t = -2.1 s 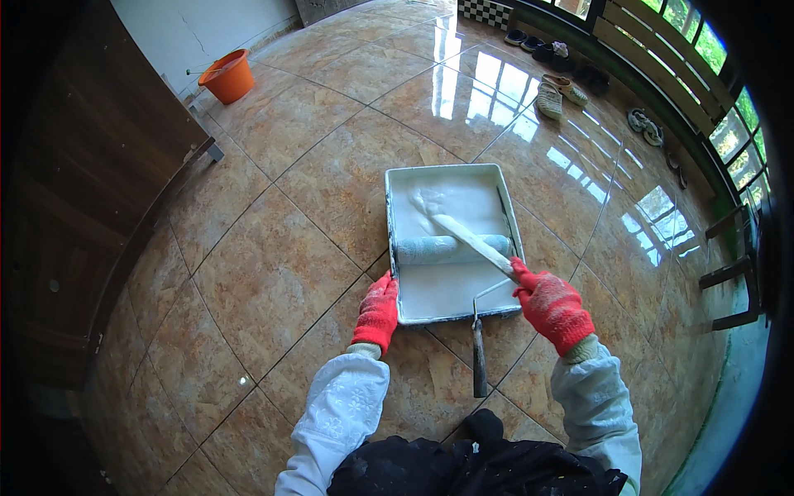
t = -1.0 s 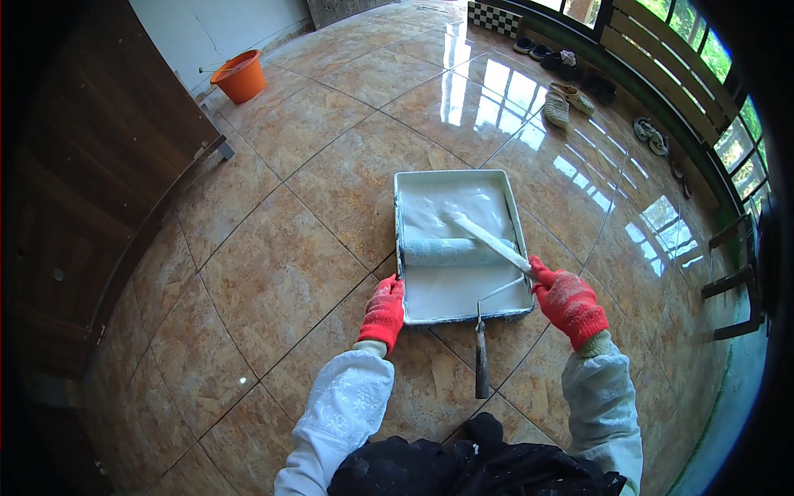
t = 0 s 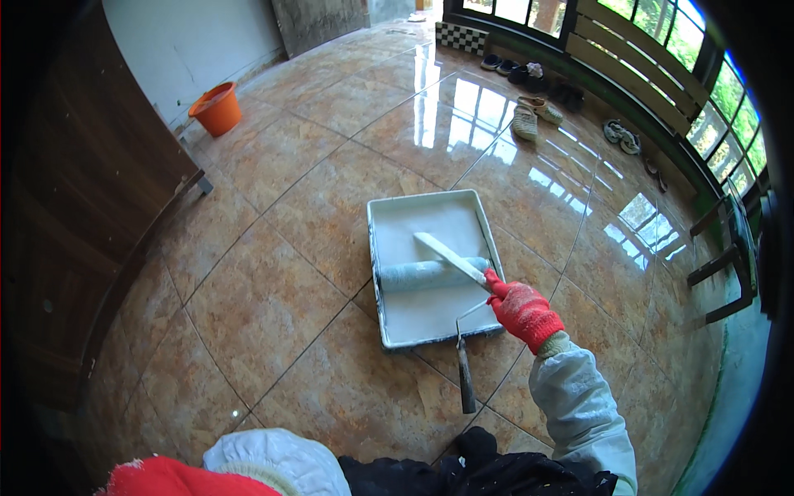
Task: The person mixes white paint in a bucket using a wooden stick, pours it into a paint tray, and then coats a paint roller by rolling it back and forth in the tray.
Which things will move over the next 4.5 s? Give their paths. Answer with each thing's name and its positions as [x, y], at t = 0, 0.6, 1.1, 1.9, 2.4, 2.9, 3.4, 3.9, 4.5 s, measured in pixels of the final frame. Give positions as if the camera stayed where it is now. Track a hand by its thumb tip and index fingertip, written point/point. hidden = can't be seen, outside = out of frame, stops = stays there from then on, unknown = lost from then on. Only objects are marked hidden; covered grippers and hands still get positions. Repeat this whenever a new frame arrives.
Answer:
paint-coated wooden stick: [455, 259] [453, 254] [462, 265] [457, 253] [453, 257] [462, 267] [507, 322] [471, 287] [445, 244]
light blue paint roller: [434, 274] [434, 274] [437, 276] [431, 263] [433, 265] [434, 272] [436, 274] [431, 267] [428, 250]
left hand: [444, 367]/[440, 328] [310, 295]/[333, 276] [469, 371]/[470, 375] [472, 344]/[473, 352] [472, 349]/[474, 354] [474, 349]/[477, 358] [476, 349]/[478, 361] [474, 343]/[475, 356] [469, 320]/[472, 334]
right hand: [494, 301]/[490, 274] [488, 293]/[485, 268] [509, 317]/[503, 288] [499, 306]/[493, 279] [493, 311]/[488, 284] [497, 325]/[495, 298] [565, 389]/[559, 362] [523, 351]/[525, 321] [506, 257]/[512, 262]

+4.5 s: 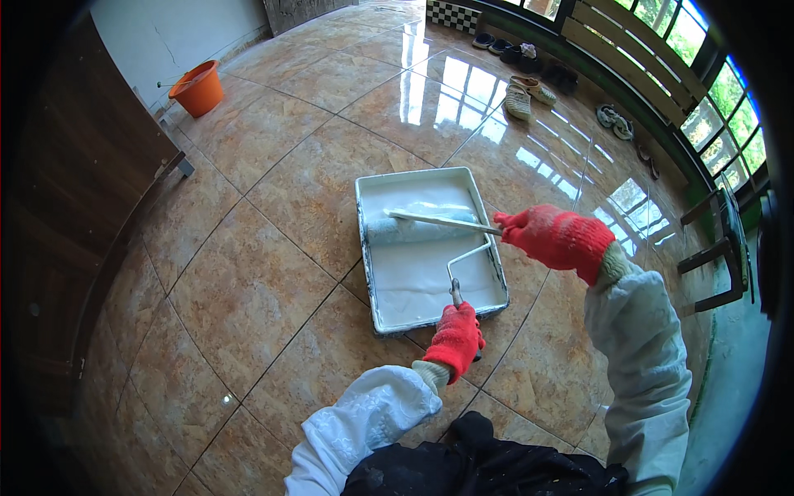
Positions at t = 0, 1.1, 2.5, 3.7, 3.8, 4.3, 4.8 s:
paint-coated wooden stick: [444, 222] [470, 204] [472, 230] [462, 273] [484, 266] [467, 268] [463, 264]
light blue paint roller: [422, 227] [418, 210] [423, 218] [430, 251] [429, 253] stops
left hand: [467, 301]/[469, 315] [462, 266]/[468, 280] [465, 285]/[468, 297] [478, 332]/[479, 347] stops
right hand: [509, 237]/[514, 242] [518, 222]/[518, 228] [523, 283]/[519, 252] [517, 345]/[517, 308] [528, 336]/[530, 301] [519, 331]/[518, 296] [518, 325]/[516, 288]

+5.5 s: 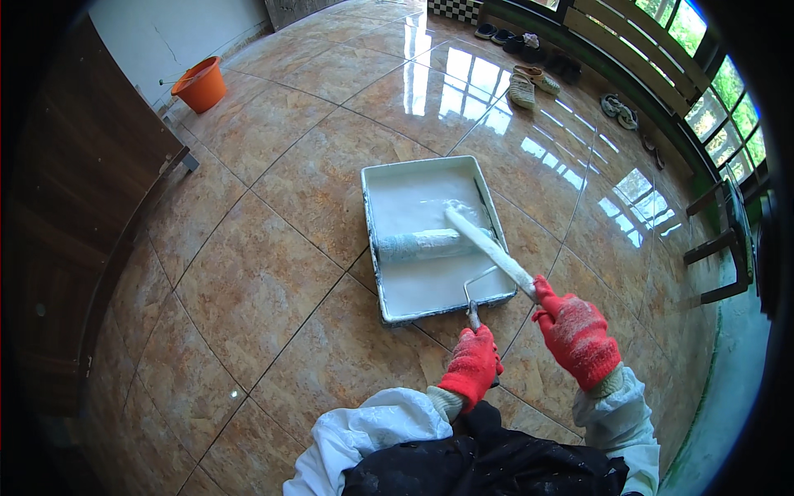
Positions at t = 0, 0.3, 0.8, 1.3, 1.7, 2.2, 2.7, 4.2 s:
paint-coated wooden stick: [493, 250] [473, 257] [468, 245] [462, 229] [462, 222] [457, 218] [455, 216] [454, 203]
light blue paint roller: [434, 244] [435, 238] [434, 228] [429, 211] [429, 206] [427, 201] [428, 197] [425, 186]
left hand: [483, 323]/[485, 338] [485, 314]/[488, 329] [485, 301]/[487, 313] [478, 276]/[481, 290] [474, 263]/[479, 276] [468, 255]/[476, 270] [467, 246]/[472, 258] [457, 229]/[459, 236]
right hand: [542, 316]/[543, 283] [526, 332]/[525, 294] [519, 317]/[520, 281] [512, 290]/[509, 255] [510, 279]/[508, 246] [504, 272]/[503, 239] [503, 271]/[501, 238] [504, 249]/[499, 225]

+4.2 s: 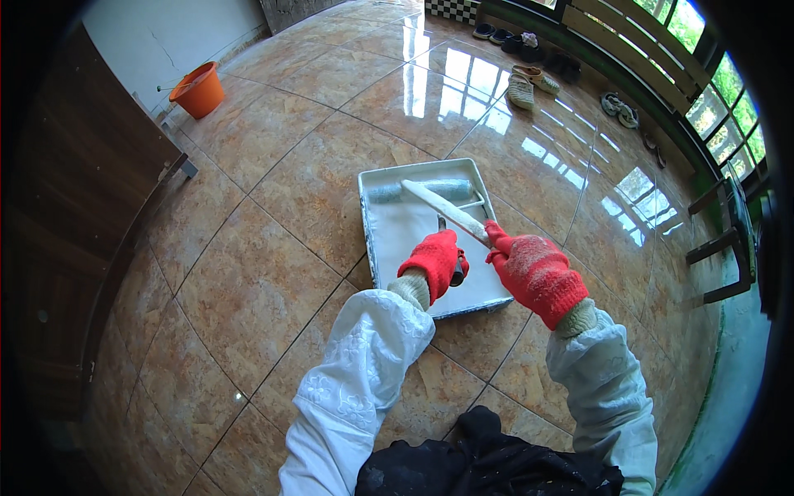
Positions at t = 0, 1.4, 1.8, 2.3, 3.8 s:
paint-coated wooden stick: [448, 210] [465, 241] [482, 254] [480, 248] [493, 283]
light blue paint roller: [419, 192] [423, 212] [425, 221] [431, 236] [435, 262]
left hand: [452, 236]/[454, 242] [465, 276]/[469, 285] [469, 291]/[471, 301] [477, 312]/[478, 324] [488, 337]/[489, 352]
right hand: [500, 256]/[494, 231] [530, 308]/[523, 273] [540, 325]/[540, 290] [531, 317]/[530, 283] [544, 342]/[538, 325]

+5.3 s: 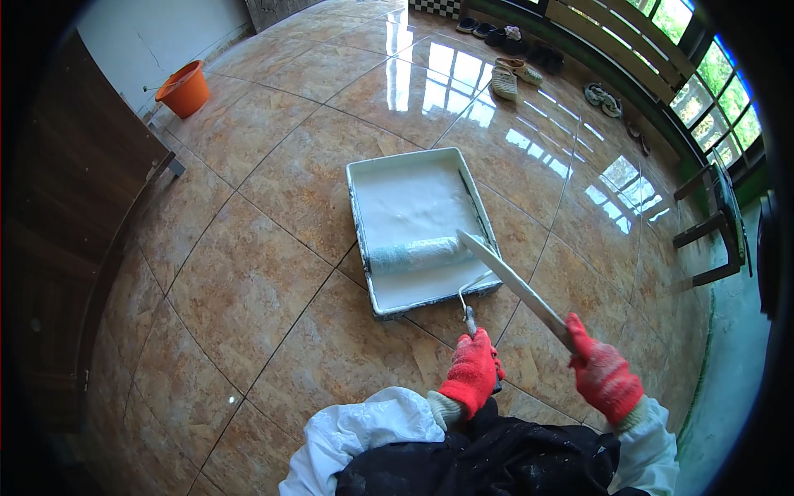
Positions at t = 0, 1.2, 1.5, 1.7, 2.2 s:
paint-coated wooden stick: [517, 286] [444, 273] [490, 305] [480, 264] [471, 275]
right hand: [579, 361]/[574, 317] [503, 344]/[500, 304] [560, 377]/[559, 332] [555, 345]/[539, 331] [532, 323]/[521, 300]

